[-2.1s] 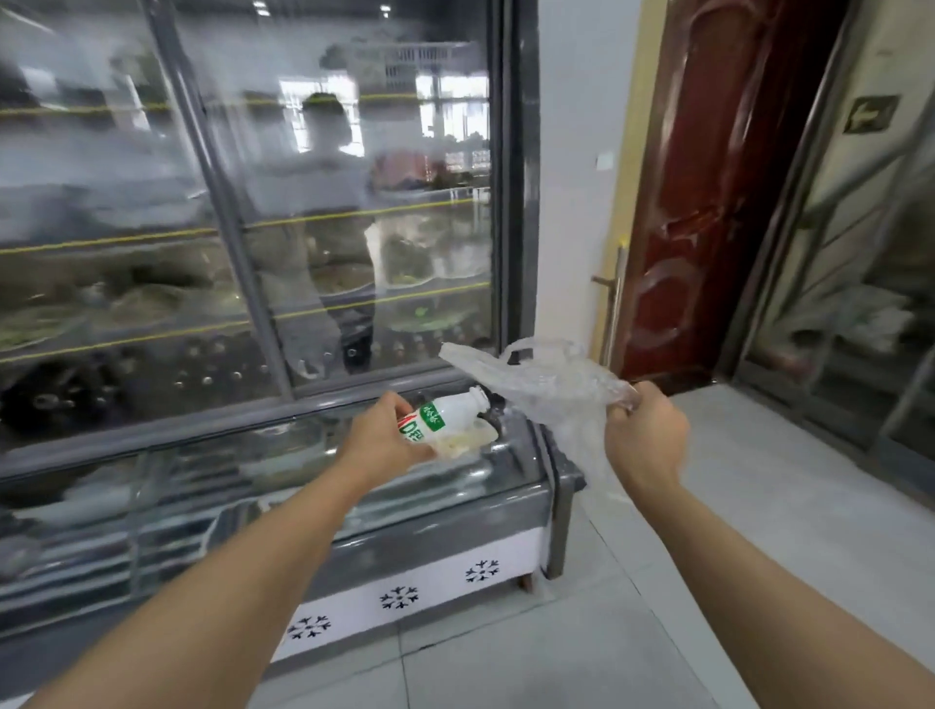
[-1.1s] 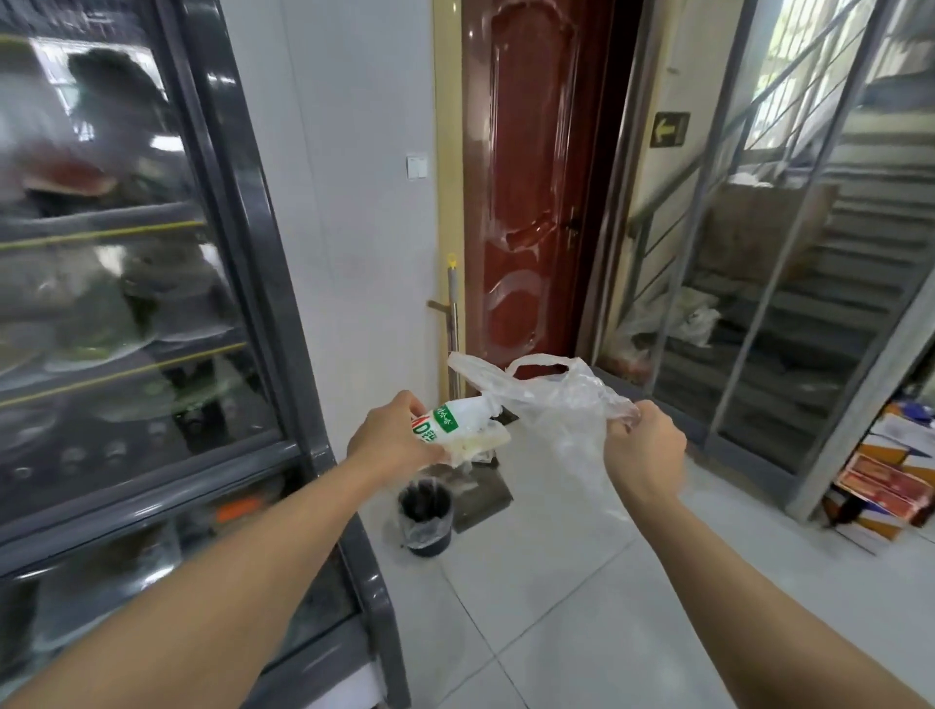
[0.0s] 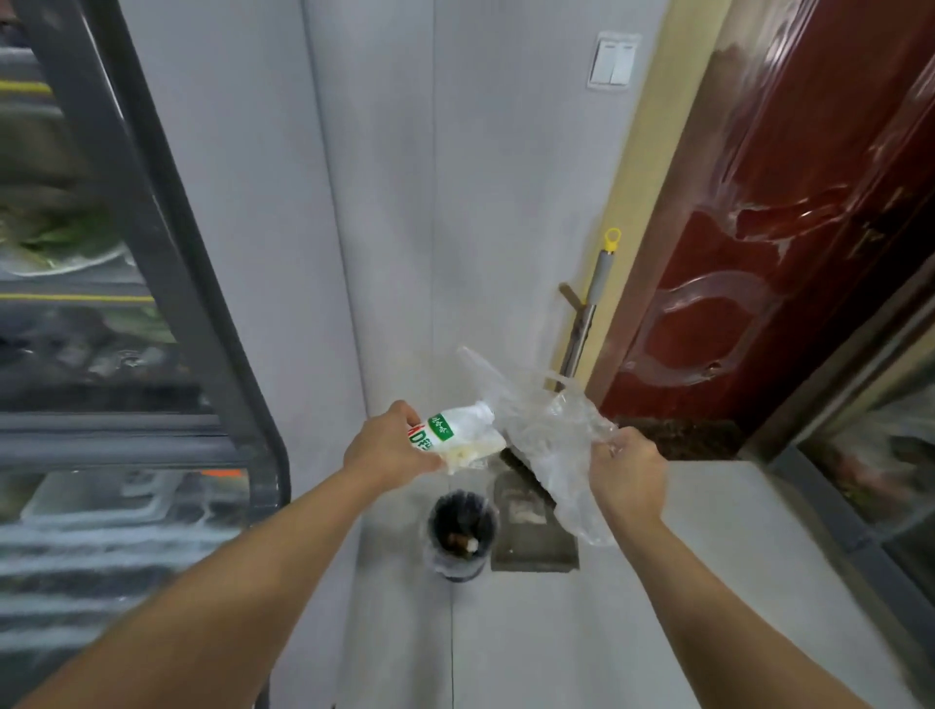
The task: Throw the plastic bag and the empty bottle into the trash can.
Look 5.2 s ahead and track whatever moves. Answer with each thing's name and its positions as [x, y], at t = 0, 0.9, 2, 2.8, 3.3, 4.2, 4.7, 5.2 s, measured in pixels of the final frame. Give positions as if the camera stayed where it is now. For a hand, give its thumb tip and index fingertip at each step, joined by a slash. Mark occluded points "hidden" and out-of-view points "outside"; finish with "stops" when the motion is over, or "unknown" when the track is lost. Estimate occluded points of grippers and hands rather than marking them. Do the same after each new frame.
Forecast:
small white drink bottle with wrapper: [454, 430] [438, 422] [438, 523] [464, 502] [468, 522] [465, 530] stops
clear plastic bag: [555, 436] [487, 420] [460, 520] [475, 539] stops
left hand: [448, 461]/[420, 426] [447, 441]/[416, 432] [442, 539]/[424, 528] [465, 514]/[446, 503] [466, 533]/[451, 517] [464, 456]/[439, 437] [480, 413]/[446, 389] [525, 423]/[474, 402]
right hand: [611, 442]/[611, 441] [511, 406]/[510, 415] [476, 509]/[475, 515] [496, 512]/[490, 501] [490, 519]/[486, 506] [492, 452]/[493, 432] [515, 407]/[513, 376] [550, 406]/[539, 365]

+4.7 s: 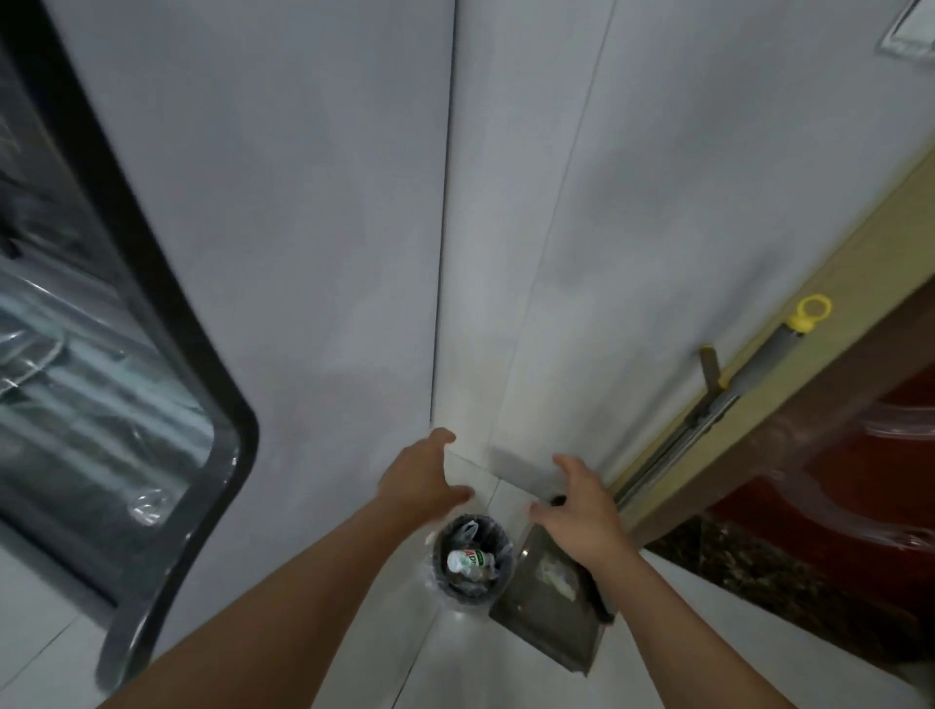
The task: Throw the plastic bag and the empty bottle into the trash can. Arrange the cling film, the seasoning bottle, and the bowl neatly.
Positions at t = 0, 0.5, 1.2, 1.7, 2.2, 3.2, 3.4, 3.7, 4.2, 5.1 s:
left hand: [474, 487]/[452, 432] [491, 559]/[443, 485] outside unknown
right hand: [527, 500]/[552, 452] [551, 547]/[575, 469] outside/[239, 639] unknown

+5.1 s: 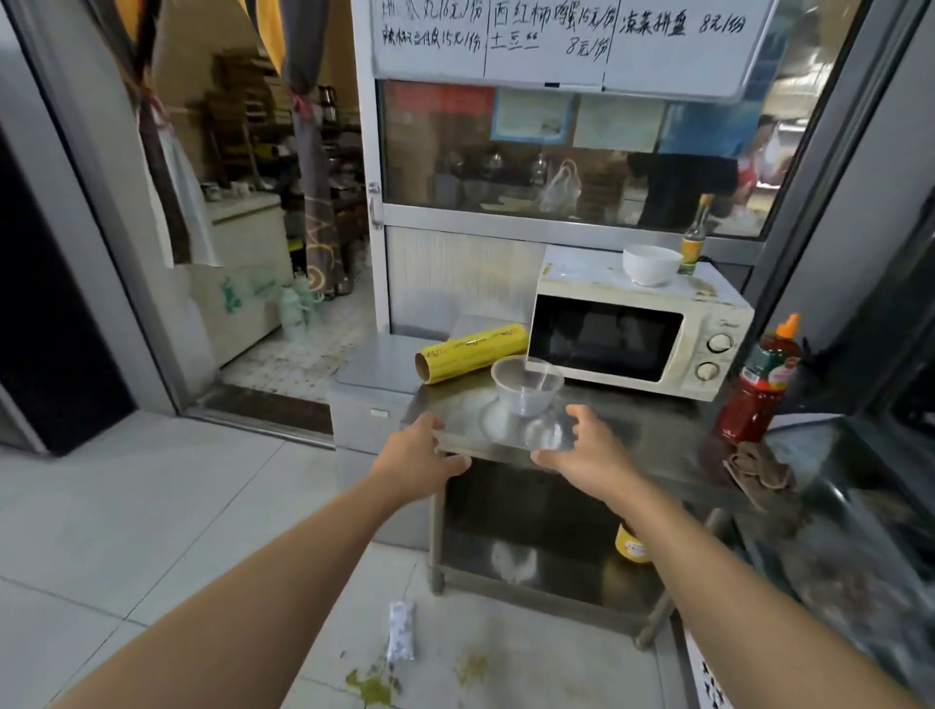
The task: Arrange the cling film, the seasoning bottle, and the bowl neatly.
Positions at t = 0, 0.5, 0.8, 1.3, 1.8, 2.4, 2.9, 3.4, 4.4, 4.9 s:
yellow cling film roll: [472, 352] [472, 352] [472, 352] [472, 352] [472, 352] [475, 346] [471, 317] [476, 291] [492, 276] [500, 281]
left hand: [468, 455]/[444, 421] [461, 363]/[445, 346] [458, 347]/[440, 335] [450, 349]/[426, 334] [446, 361]/[425, 338] [448, 360]/[430, 339] [443, 312]/[433, 290] [463, 271]/[458, 251] [503, 243]/[499, 225] [516, 250]/[514, 228]
right hand: [528, 450]/[565, 403] [500, 358]/[529, 330] [494, 339]/[515, 316] [482, 341]/[494, 320] [477, 348]/[487, 329] [476, 346]/[485, 326] [459, 329]/[466, 294] [461, 303]/[477, 276] [476, 272]/[499, 261] [490, 278]/[512, 273]

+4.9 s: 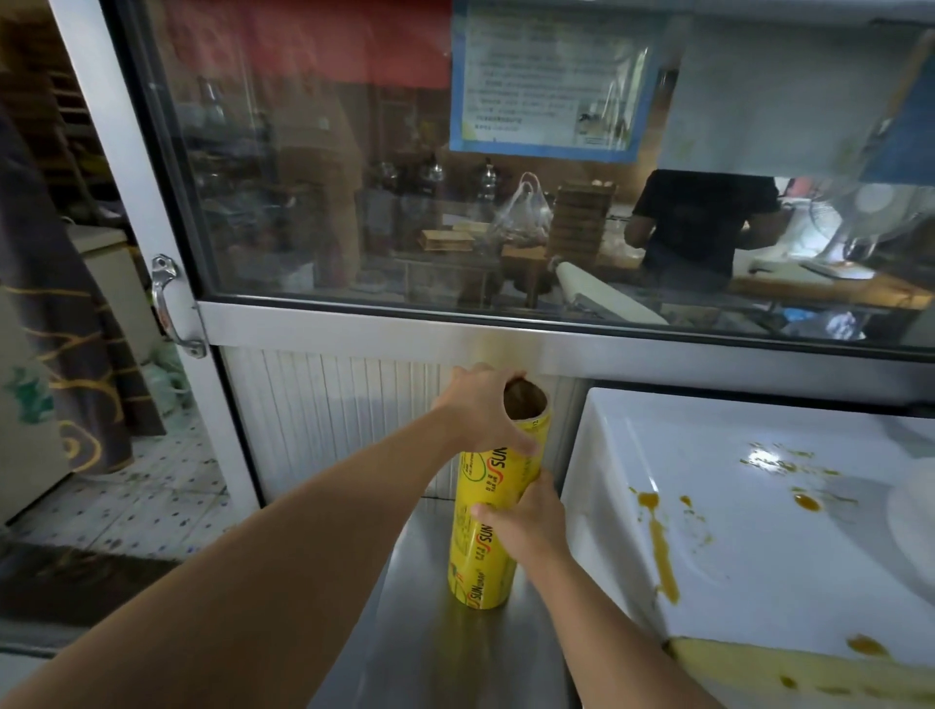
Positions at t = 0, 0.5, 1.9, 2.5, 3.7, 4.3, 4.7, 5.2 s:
yellow cling film roll: [494, 497] [493, 501] [532, 462] [548, 455] [577, 450] stops
left hand: [540, 448]/[522, 372] [525, 460]/[497, 360] [544, 432]/[521, 371] [562, 429]/[539, 367] [567, 435]/[517, 345] [815, 545]/[719, 397] outside outside
right hand: [471, 504]/[519, 469] [497, 498]/[550, 449] [569, 370]/[561, 378] [585, 367]/[581, 357] [604, 380]/[636, 348] [872, 491]/[927, 439] outside outside

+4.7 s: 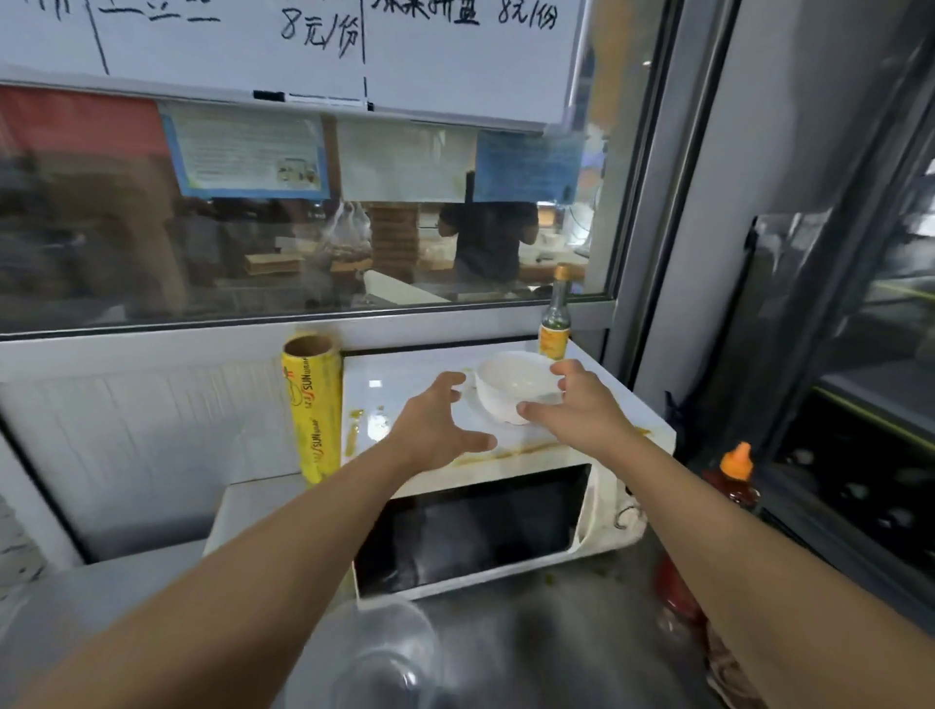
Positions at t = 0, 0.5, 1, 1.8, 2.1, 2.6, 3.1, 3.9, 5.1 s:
red sauce bottle with orange cap: [719, 519] [719, 519] [719, 519] [719, 535] [720, 534] [727, 480] [573, 411] [232, 392] [254, 425]
left hand: [497, 439]/[464, 375] [663, 520]/[612, 442] [703, 552]/[662, 483] [680, 547]/[649, 484] [676, 532]/[644, 469] [682, 483]/[639, 408] [552, 485]/[493, 405] [273, 423]/[234, 384] [275, 437]/[241, 417]
right hand: [515, 400]/[550, 361] [686, 477]/[717, 432] [715, 533]/[777, 482] [690, 521]/[734, 497] [687, 524]/[731, 493] [688, 463]/[739, 420] [536, 384]/[579, 326] [166, 373]/[242, 319] [280, 380]/[312, 332]

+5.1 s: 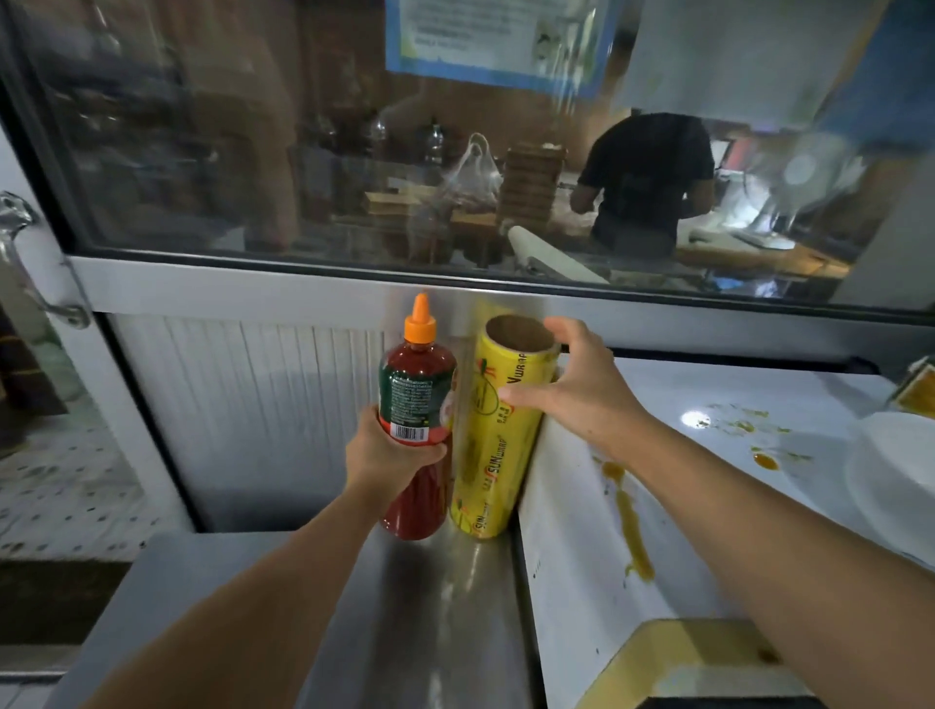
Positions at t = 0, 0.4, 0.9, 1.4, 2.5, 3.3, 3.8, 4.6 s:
yellow cling film roll: [500, 427] [502, 425] [501, 428] [501, 425] [527, 409] stops
red sauce bottle with orange cap: [416, 427] [420, 438] [427, 435] [427, 435] [448, 400] stops
small glass bottle with yellow label: [917, 390] [917, 390] [917, 390] [917, 390] [917, 390] [917, 390] [933, 367] [781, 282]
left hand: [446, 452]/[400, 411] [448, 462]/[404, 421] [454, 458]/[411, 421] [455, 468]/[413, 426] [705, 424]/[617, 328] outside outside [877, 216]/[845, 203]
right hand: [496, 389]/[541, 314] [502, 396]/[543, 325] [508, 400]/[547, 328] [506, 404]/[547, 329] [838, 381]/[908, 273] outside outside outside

